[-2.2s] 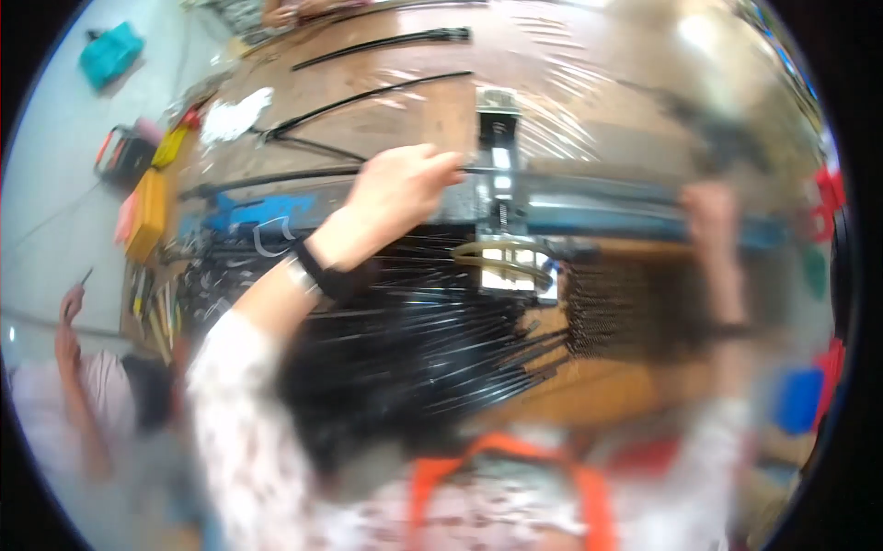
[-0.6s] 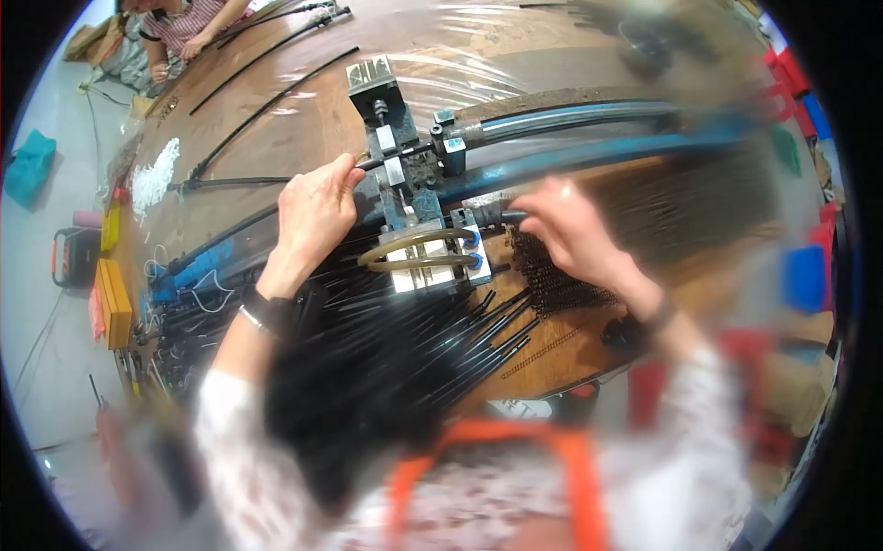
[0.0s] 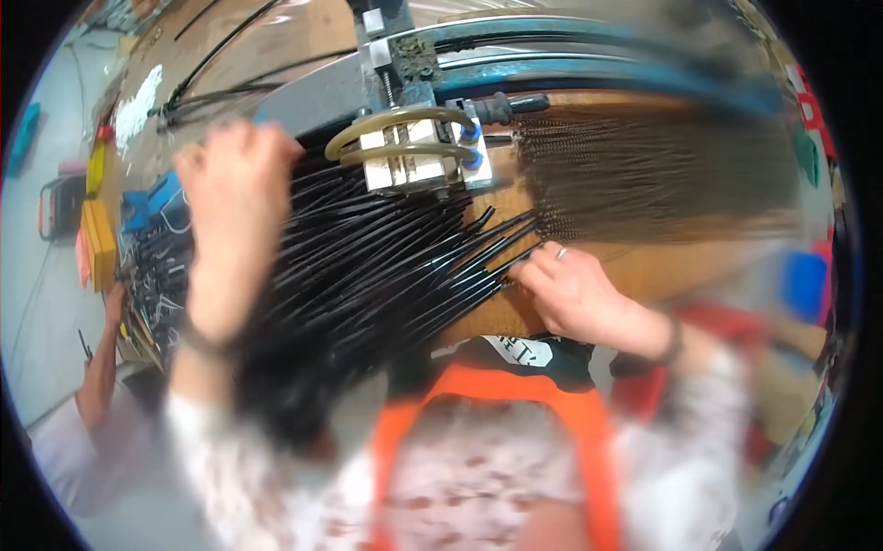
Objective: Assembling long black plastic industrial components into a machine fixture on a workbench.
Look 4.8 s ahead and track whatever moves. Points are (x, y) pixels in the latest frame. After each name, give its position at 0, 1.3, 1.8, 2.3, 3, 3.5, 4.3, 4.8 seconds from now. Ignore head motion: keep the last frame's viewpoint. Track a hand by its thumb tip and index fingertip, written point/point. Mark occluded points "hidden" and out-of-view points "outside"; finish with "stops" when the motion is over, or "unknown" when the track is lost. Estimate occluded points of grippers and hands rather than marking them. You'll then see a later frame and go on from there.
black umbrella shaft: hidden (250, 334) (226, 108) (331, 22) (118, 162) (93, 202) (186, 126) (192, 151)
long metal coil spring: hidden hidden hidden (660, 103) (573, 89) outside hidden hidden
left hand: (281, 155)/(280, 140) (450, 265)/(451, 237) (545, 132)/(538, 123) (478, 52)/(522, 24) (215, 84)/(228, 43) (99, 202)/(90, 172) (336, 59)/(336, 46) (355, 65)/(341, 75)
right hand: (533, 288)/(513, 272) (560, 197)/(537, 176) (644, 145)/(661, 83) (631, 114)/(673, 62) (586, 64)/(587, 26) (336, 31)/(334, 28) (671, 37)/(670, 34) (666, 41)/(660, 32)

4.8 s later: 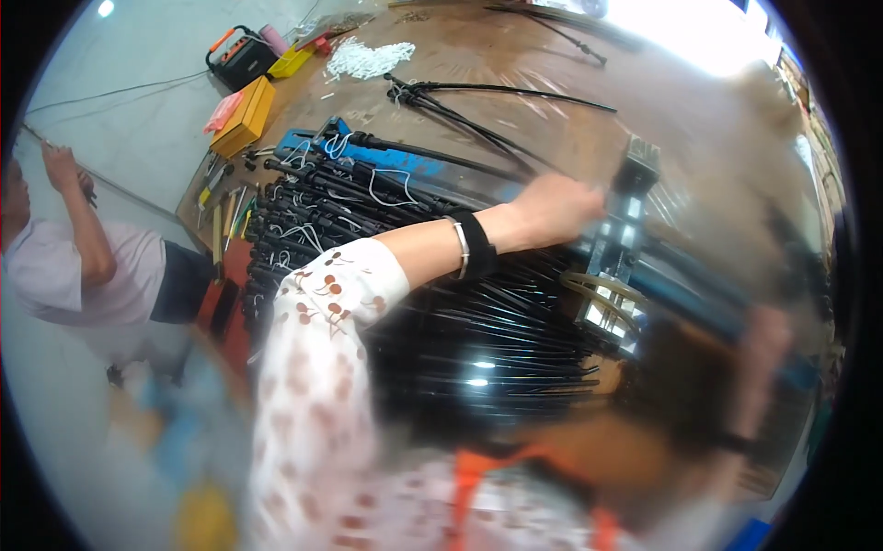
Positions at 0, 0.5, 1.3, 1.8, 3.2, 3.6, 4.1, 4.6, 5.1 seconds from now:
black umbrella shaft: (462, 161) (468, 155) (513, 140) (503, 126) (503, 126) hidden hidden hidden hidden
black umbrella shaft: hidden hidden hidden hidden (420, 295) (540, 147) (536, 213) (517, 185) (416, 84)
long metal coil spring: hidden hidden hidden hidden hidden hidden (686, 317) (713, 333) (750, 133)
left hand: (598, 216)/(582, 213) (594, 214)/(601, 212) (543, 165)/(536, 158) (529, 251)/(530, 248) (596, 367)/(615, 354) (681, 332)/(682, 322) (643, 260)/(686, 265) (615, 235)/(650, 236) (468, 97)/(476, 73)
right hand: (760, 316)/(761, 308) (694, 335)/(696, 312) (599, 436)/(605, 429) (611, 421)/(617, 408) (669, 384)/(669, 361) (739, 364)/(759, 342) (710, 332)/(736, 306) (695, 320)/(721, 294) (647, 205)/(641, 196)

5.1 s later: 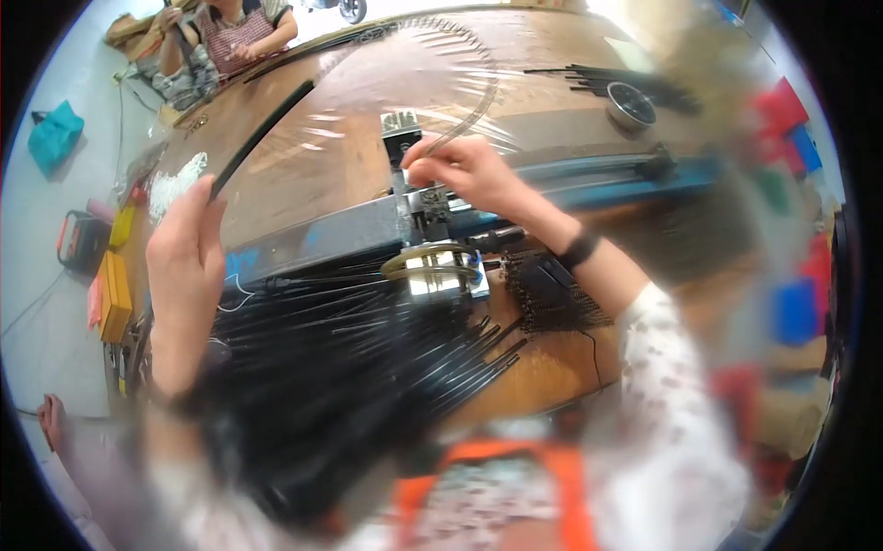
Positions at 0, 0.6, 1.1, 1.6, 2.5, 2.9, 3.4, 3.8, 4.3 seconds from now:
black umbrella shaft: (196, 209) (191, 281) (276, 229) (280, 234) (281, 238) (277, 199) (268, 213) stops
black umbrella shaft: hidden hidden hidden hidden hidden hidden hidden (320, 374) (358, 350)
long metal coil spring: (462, 34) (312, 92) hidden hidden hidden hidden hidden hidden hidden
left hand: (212, 208)/(207, 186) (213, 259)/(207, 240) (381, 203)/(370, 202) (388, 206)/(372, 205) (380, 203)/(370, 206) (305, 203)/(301, 203) (373, 306)/(371, 299) (460, 328)/(458, 315) (486, 342)/(485, 323)
right hand: (420, 168)/(413, 164) (425, 173)/(427, 172) (618, 162)/(618, 158) (615, 167)/(613, 159) (519, 247)/(511, 227) (530, 301)/(530, 274) (547, 254)/(554, 262) (543, 287)/(556, 287) (563, 298)/(551, 293)

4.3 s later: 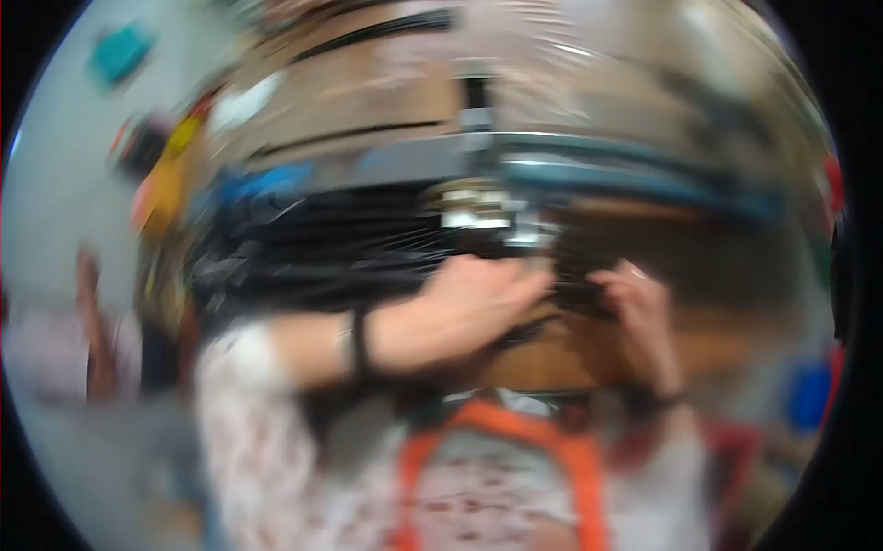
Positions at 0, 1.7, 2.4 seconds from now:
black umbrella shaft: (393, 273) (555, 147) (390, 114)
long metal coil spring: (586, 287) (683, 217) (626, 197)
left hand: (525, 303)/(529, 283) (596, 157)/(619, 157) (443, 102)/(464, 88)
right hand: (615, 285)/(605, 277) (688, 229)/(713, 195) (656, 192)/(661, 165)

